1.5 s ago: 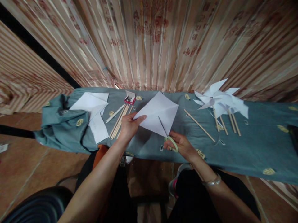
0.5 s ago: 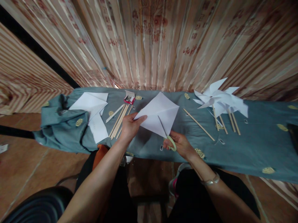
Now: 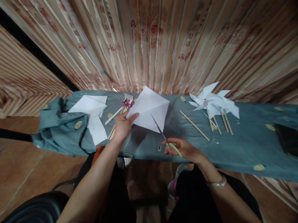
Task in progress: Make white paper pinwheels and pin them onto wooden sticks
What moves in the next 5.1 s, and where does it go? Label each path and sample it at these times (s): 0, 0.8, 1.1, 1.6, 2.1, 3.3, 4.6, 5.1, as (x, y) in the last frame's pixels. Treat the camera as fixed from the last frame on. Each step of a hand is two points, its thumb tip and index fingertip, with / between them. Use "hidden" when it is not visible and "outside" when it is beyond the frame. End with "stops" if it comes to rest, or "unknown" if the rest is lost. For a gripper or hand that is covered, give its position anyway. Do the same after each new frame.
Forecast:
white paper square with diagonal slits: (149, 109) (165, 125) (157, 116) (157, 120) (157, 126) (155, 112) (153, 106) (153, 106)
green-handled scissors: (167, 141) (192, 120) (181, 116) (190, 120) (188, 120) (179, 122) (169, 135) (169, 135)
left hand: (140, 114)/(138, 116) (139, 121)/(143, 118) (161, 144)/(158, 125) (151, 129)/(149, 126) (149, 134)/(148, 129) (146, 113)/(144, 112) (144, 111)/(143, 111) (144, 110)/(142, 110)
right hand: (168, 153)/(163, 145) (178, 125)/(183, 119) (166, 120)/(173, 116) (172, 124)/(178, 119) (178, 126)/(180, 117) (174, 125)/(170, 122) (170, 142)/(161, 140) (170, 142)/(162, 139)

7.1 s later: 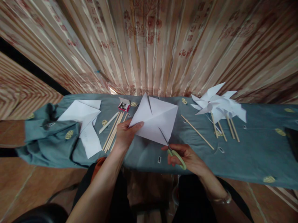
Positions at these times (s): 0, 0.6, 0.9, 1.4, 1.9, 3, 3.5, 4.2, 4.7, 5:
white paper square with diagonal slits: (155, 118) (156, 119) (156, 119) (157, 121) (158, 122) (152, 109) (162, 120) (142, 110) (147, 110) (148, 111)
green-handled scissors: (169, 148) (170, 148) (170, 147) (171, 148) (171, 148) (175, 138) (187, 127) (157, 157) (156, 152) (157, 152)
left hand: (144, 123)/(142, 122) (146, 125)/(144, 124) (146, 125)/(144, 123) (148, 126)/(146, 125) (149, 126)/(147, 125) (152, 125)/(149, 121) (162, 131)/(160, 128) (147, 123)/(143, 119) (151, 123)/(149, 120) (153, 124)/(150, 121)
right hand: (168, 160)/(161, 150) (167, 161)/(167, 154) (166, 159)/(165, 153) (167, 157)/(166, 154) (166, 156)/(162, 150) (169, 144)/(166, 136) (173, 129)/(175, 123) (152, 168)/(149, 159) (150, 161)/(149, 153) (150, 159)/(149, 153)

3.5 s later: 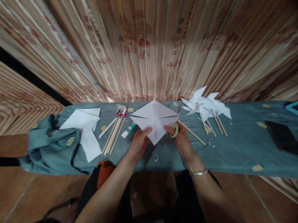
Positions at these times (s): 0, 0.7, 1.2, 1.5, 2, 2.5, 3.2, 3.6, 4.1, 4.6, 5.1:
white paper square with diagonal slits: (155, 120) (136, 113) (141, 112) (142, 113) (142, 113) (142, 113) (141, 113) (142, 113) stops
green-handled scissors: (176, 124) (152, 154) (152, 149) (153, 149) (153, 149) (152, 148) (152, 148) (152, 148) stops
left hand: (154, 129)/(154, 128) (141, 123)/(138, 120) (145, 123)/(143, 121) (146, 124)/(144, 122) (147, 124)/(145, 123) (146, 124)/(145, 123) (146, 124)/(144, 123) (146, 123)/(144, 121) (145, 124)/(145, 124) (145, 124)/(145, 126) (145, 124)/(145, 123)
right hand: (164, 127)/(166, 122) (148, 162)/(145, 156) (146, 157)/(145, 152) (146, 155)/(146, 151) (147, 154)/(146, 151) (146, 154)/(145, 151) (145, 154)/(145, 151) (145, 154)/(146, 151) (147, 153)/(147, 150) stops

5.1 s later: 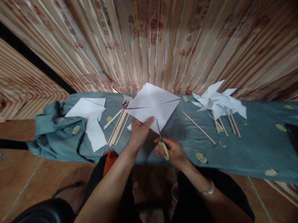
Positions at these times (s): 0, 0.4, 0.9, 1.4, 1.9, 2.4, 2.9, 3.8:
white paper square with diagonal slits: (153, 107) (155, 108) (156, 110) (155, 110) (157, 111) (158, 111) (157, 111) (166, 133)
green-handled scissors: (161, 141) (162, 140) (163, 139) (162, 138) (164, 138) (164, 138) (164, 138) (198, 125)
left hand: (155, 117)/(154, 116) (156, 119)/(155, 117) (157, 121)/(156, 119) (157, 122)/(156, 121) (159, 122)/(157, 125) (160, 123)/(158, 125) (159, 123)/(158, 123) (159, 144)/(159, 137)
right hand: (155, 147)/(154, 143) (155, 146)/(155, 143) (155, 145)/(155, 143) (155, 144)/(157, 146) (155, 144)/(159, 146) (156, 144)/(160, 146) (156, 144)/(159, 146) (200, 121)/(185, 123)

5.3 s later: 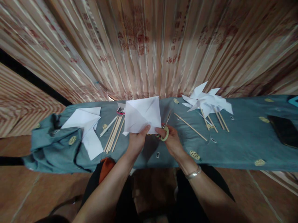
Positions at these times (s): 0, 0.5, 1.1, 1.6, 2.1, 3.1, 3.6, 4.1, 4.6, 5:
white paper square with diagonal slits: (143, 115) (136, 113) (140, 114) (141, 114) (140, 114) (141, 115) (143, 116) (143, 116) (145, 117) (145, 118)
green-handled scissors: (165, 128) (160, 145) (154, 148) (155, 148) (154, 147) (154, 146) (155, 146) stops
left hand: (150, 125)/(146, 119) (141, 120)/(137, 117) (144, 121)/(137, 114) (144, 122)/(139, 119) (144, 122)/(138, 117) (143, 122)/(139, 118) (144, 124)/(141, 121) (144, 125)/(141, 121) (145, 127)/(141, 124) (148, 128)/(144, 125)
right hand: (155, 129)/(157, 126) (154, 149)/(151, 147) (148, 155)/(147, 153) (148, 155)/(148, 152) (148, 156)/(148, 152) (147, 154)/(148, 151) (148, 154)/(149, 150) (148, 153)/(149, 150) (148, 153)/(149, 150) (148, 152)/(149, 144)

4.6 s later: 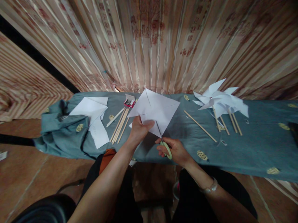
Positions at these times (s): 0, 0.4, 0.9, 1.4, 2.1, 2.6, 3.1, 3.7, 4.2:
white paper square with diagonal slits: (154, 111) (155, 112) (156, 113) (157, 113) (158, 114) (158, 114) (156, 113) (154, 116) (162, 128)
green-handled scissors: (162, 141) (164, 140) (165, 140) (166, 140) (167, 139) (166, 138) (166, 138) (179, 141) (192, 129)
left hand: (154, 121)/(150, 118) (157, 123)/(153, 119) (157, 124)/(154, 118) (158, 124)/(154, 120) (160, 126)/(157, 121) (160, 125)/(157, 120) (159, 125)/(155, 121) (158, 125)/(154, 118) (167, 138)/(163, 132)
right hand: (155, 147)/(155, 145) (155, 147)/(156, 139) (156, 147)/(158, 141) (157, 146)/(158, 139) (158, 146)/(160, 140) (158, 145)/(157, 137) (157, 144)/(158, 139) (173, 146)/(176, 135) (197, 137)/(199, 129)

